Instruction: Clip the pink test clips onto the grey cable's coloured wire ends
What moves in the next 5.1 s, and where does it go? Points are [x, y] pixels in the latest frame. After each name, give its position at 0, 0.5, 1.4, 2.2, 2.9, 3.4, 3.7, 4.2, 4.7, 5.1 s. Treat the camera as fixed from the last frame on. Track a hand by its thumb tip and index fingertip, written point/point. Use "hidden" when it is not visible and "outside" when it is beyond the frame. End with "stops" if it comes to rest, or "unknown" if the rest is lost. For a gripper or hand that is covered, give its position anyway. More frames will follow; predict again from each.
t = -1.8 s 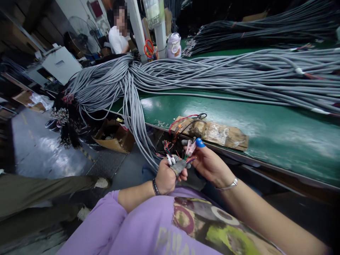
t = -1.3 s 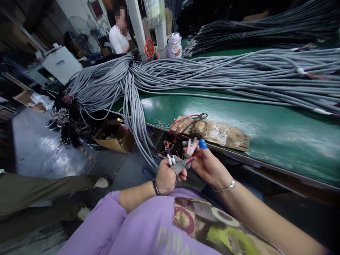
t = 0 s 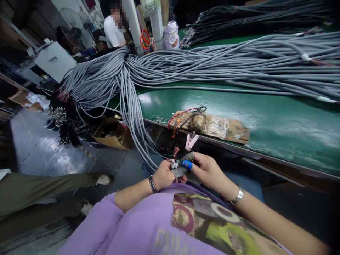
bunch of grey cables with coloured wire ends: [174, 164] [169, 158] [173, 154] [176, 153] [172, 157] [169, 158] [171, 152] [173, 152] [172, 158] [169, 154]
left hand: [190, 168]/[185, 177] [184, 158]/[182, 168] [189, 155]/[186, 165] [194, 154]/[192, 162] [188, 157]/[186, 168] [184, 158]/[184, 168] [187, 153]/[186, 160] [190, 154]/[188, 161] [187, 158]/[186, 167] [184, 152]/[185, 161]
right hand: [182, 161]/[186, 167] [181, 157]/[184, 156] [197, 133]/[187, 143] unknown

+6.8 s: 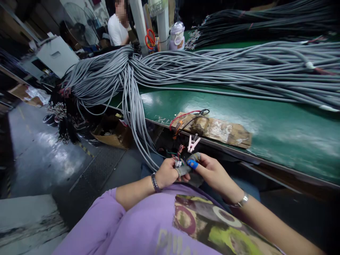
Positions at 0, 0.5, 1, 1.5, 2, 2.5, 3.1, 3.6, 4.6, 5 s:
bunch of grey cables with coloured wire ends: [178, 162] [173, 159] [170, 158] [170, 158] [171, 156] [176, 151] [175, 158] [175, 153] [173, 157] [175, 155]
left hand: [195, 166]/[189, 174] [188, 162]/[187, 172] [185, 158]/[184, 169] [184, 158]/[183, 167] [186, 159]/[185, 168] [193, 155]/[189, 163] [194, 162]/[189, 170] [192, 156]/[190, 164] [190, 158]/[189, 166] [191, 154]/[190, 163]
right hand: [186, 163]/[190, 166] [188, 158]/[187, 160] [186, 158]/[189, 161] [185, 158]/[189, 162] [202, 139]/[195, 148] [198, 133]/[188, 142] [203, 134]/[189, 144] [199, 135]/[187, 144] [202, 137]/[191, 145] [196, 135]/[189, 142]

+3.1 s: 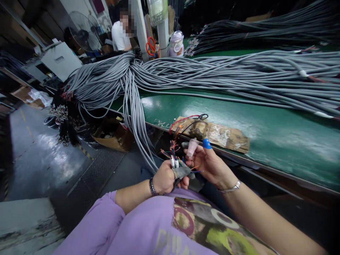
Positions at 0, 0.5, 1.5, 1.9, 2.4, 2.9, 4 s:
bunch of grey cables with coloured wire ends: [175, 162] [175, 157] [172, 161] [175, 159] [172, 162] [170, 158] [179, 168]
left hand: [193, 166]/[188, 175] [191, 160]/[189, 168] [189, 162]/[188, 171] [191, 159]/[189, 168] [188, 162]/[186, 172] [186, 156]/[184, 165] [197, 174]/[188, 181]
right hand: [201, 138]/[188, 149] [198, 140]/[186, 149] [201, 142]/[190, 149] [195, 139]/[188, 146] [200, 140]/[189, 146] [196, 143]/[190, 147] [186, 167]/[187, 170]

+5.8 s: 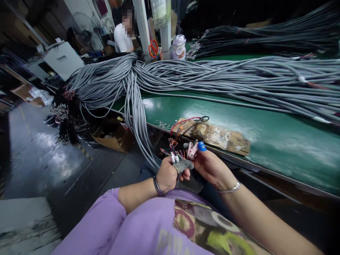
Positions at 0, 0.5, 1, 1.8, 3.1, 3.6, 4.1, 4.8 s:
left hand: [191, 160]/[189, 167] [190, 165]/[188, 174] [190, 159]/[187, 165] [188, 166]/[186, 176] [189, 159]/[186, 165] [191, 160]/[188, 166] [185, 162]/[185, 169] [187, 158]/[185, 168]
right hand: [200, 143]/[190, 150] [203, 144]/[193, 153] [197, 142]/[191, 151] [195, 163]/[192, 167] [200, 145]/[189, 155] [201, 139]/[186, 147] [202, 143]/[189, 149] [198, 140]/[189, 144]

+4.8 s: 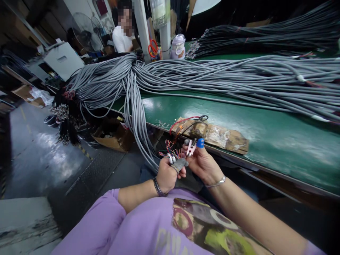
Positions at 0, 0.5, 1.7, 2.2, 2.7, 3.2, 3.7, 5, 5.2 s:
bunch of grey cables with coloured wire ends: [172, 159] [169, 161] [174, 175] [163, 163] [165, 161] [172, 167] [165, 160] [167, 159] [168, 160]
left hand: [185, 157]/[184, 167] [183, 160]/[182, 169] [190, 189]/[192, 176] [176, 164]/[180, 161] [181, 164]/[182, 168] [191, 175]/[182, 176] [181, 164]/[176, 170] [182, 162]/[176, 166] [184, 163]/[178, 168]
right hand: [197, 139]/[188, 144] [208, 143]/[191, 145] [180, 179]/[180, 179] [179, 177]/[182, 177] [183, 169]/[187, 174] [184, 165]/[187, 169] [185, 164]/[187, 168] [184, 160]/[188, 166] [185, 162]/[186, 166]

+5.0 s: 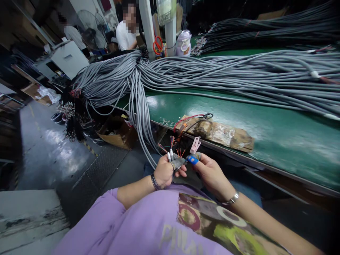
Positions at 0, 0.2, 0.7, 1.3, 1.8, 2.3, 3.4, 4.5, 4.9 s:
bunch of grey cables with coloured wire ends: [171, 156] [172, 157] [174, 157] [180, 151] [181, 150] [180, 159] [176, 158] [177, 158] [177, 161]
left hand: [186, 159]/[180, 163] [188, 160]/[182, 164] [190, 162]/[183, 167] [194, 162]/[188, 165] [195, 162]/[190, 164] [198, 167]/[189, 170] [194, 162]/[187, 167] stops
right hand: [188, 157]/[192, 163] [189, 159]/[190, 163] [194, 158]/[191, 160] [203, 139]/[195, 151] [202, 135]/[191, 146] [202, 139]/[193, 147] [198, 139]/[192, 143] [206, 138]/[194, 145] [204, 155]/[194, 156]

